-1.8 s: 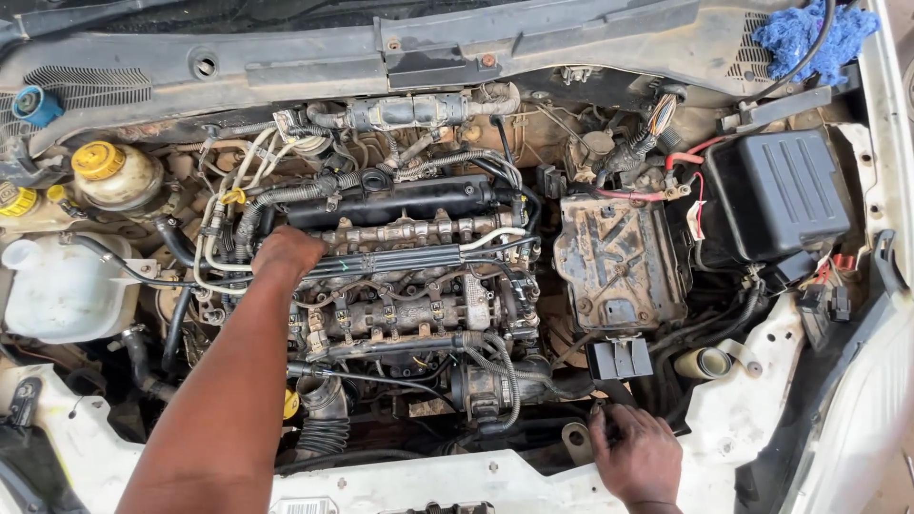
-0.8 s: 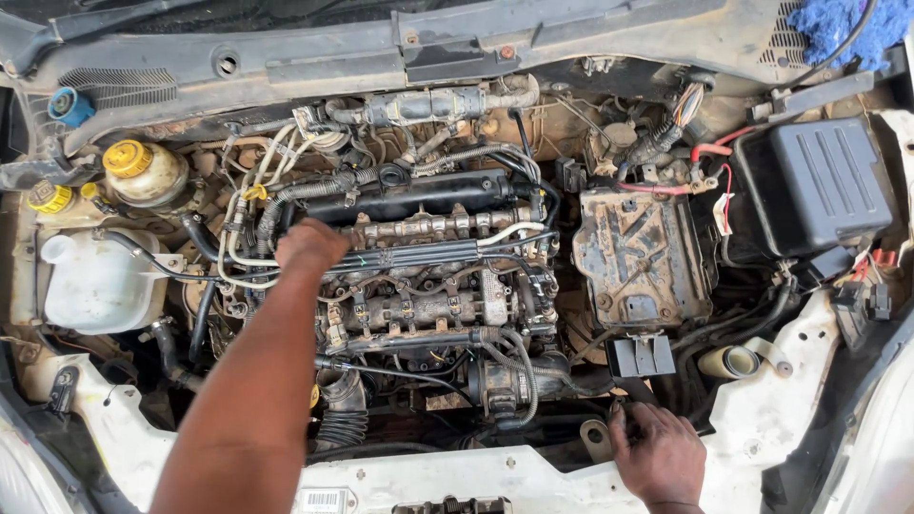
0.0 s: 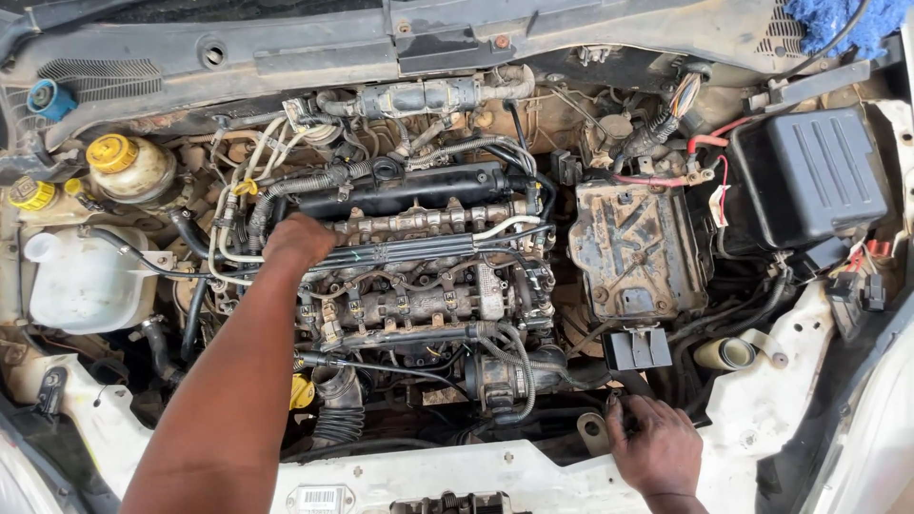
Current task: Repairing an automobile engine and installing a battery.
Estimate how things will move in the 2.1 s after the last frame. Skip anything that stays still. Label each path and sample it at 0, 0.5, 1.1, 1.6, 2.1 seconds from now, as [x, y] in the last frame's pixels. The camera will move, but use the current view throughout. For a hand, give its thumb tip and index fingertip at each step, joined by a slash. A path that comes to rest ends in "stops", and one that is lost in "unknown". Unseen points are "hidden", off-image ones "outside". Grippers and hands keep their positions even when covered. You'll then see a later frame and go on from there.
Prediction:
left hand: [353, 236]/[307, 240] [416, 219]/[393, 223] [430, 229]/[401, 204] [440, 225]/[409, 211] [454, 211]/[441, 219]

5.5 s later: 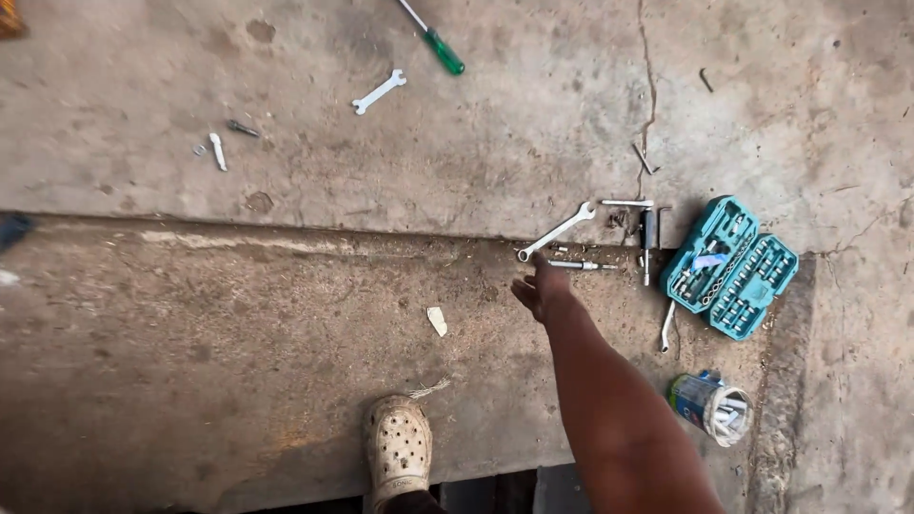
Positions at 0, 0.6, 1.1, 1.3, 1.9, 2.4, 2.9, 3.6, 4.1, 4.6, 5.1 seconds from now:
large silver combination wrench: [557, 231] [572, 458] outside outside hidden outside outside outside outside outside outside
right hand: [525, 253]/[518, 264] [523, 437]/[505, 436] outside outside unknown

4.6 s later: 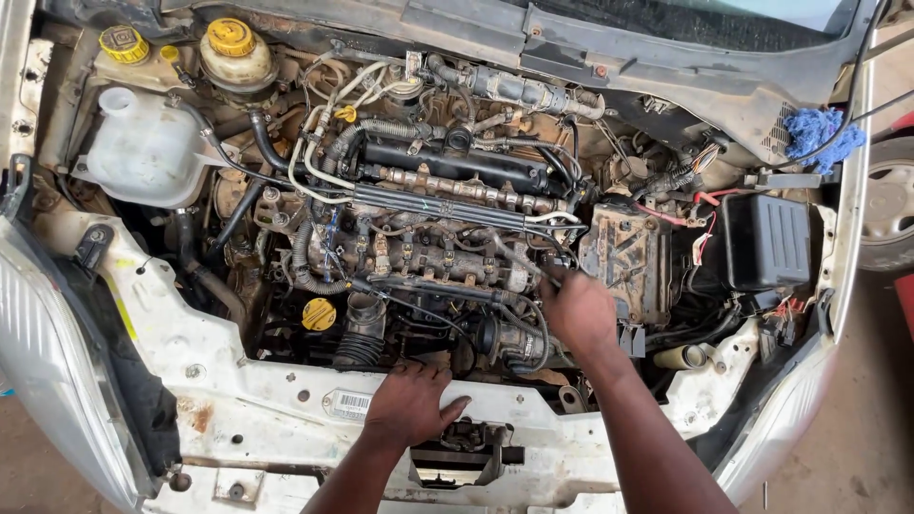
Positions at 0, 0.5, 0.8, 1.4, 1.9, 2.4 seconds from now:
large silver combination wrench: [531, 267] [523, 342] [567, 432] outside outside outside
left hand: [466, 402]/[441, 377] [462, 394]/[440, 366] [465, 394]/[444, 359] [447, 401]/[442, 377] [451, 406]/[444, 369] [442, 408]/[434, 365]
right hand: [547, 285]/[547, 278] [532, 365]/[540, 372] [568, 469]/[558, 473] outside outside/[397, 511] outside

